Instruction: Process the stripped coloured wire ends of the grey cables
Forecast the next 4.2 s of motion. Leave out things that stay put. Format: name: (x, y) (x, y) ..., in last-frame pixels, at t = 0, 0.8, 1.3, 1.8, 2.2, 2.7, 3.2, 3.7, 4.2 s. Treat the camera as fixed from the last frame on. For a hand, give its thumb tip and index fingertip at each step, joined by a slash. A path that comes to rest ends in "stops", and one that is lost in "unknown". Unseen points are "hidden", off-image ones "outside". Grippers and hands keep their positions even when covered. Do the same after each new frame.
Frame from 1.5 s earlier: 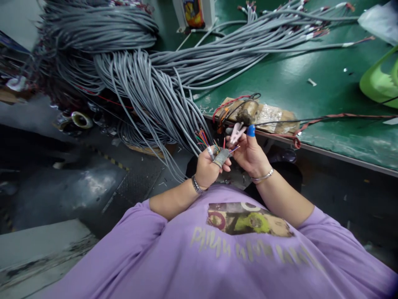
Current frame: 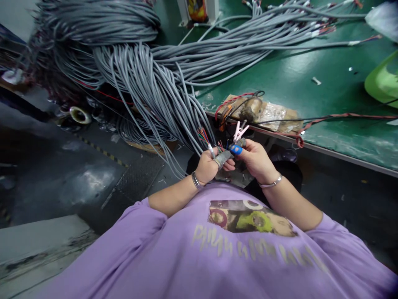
left hand: (233, 152)/(229, 159) (234, 150)/(231, 157) (237, 150)/(231, 159) (236, 155)/(230, 164) (237, 148)/(232, 156) (238, 151)/(233, 160) (235, 147)/(231, 155) (237, 149)/(230, 158) (229, 146)/(228, 152)
right hand: (230, 149)/(235, 149) (252, 122)/(236, 136) (252, 116)/(233, 130) (261, 117)/(232, 132) (253, 116)/(235, 131) (257, 115)/(235, 131) (253, 120)/(238, 132) (252, 118)/(235, 128) (249, 118)/(237, 129)

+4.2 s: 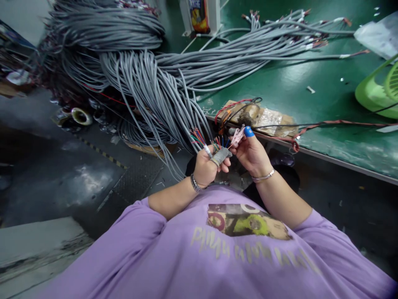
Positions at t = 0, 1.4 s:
grey cable with stripped coloured wire ends: (208, 151) (226, 160)
left hand: (228, 149)/(226, 154) (227, 170)/(230, 168)
right hand: (247, 122)/(236, 133) (234, 164)/(234, 155)

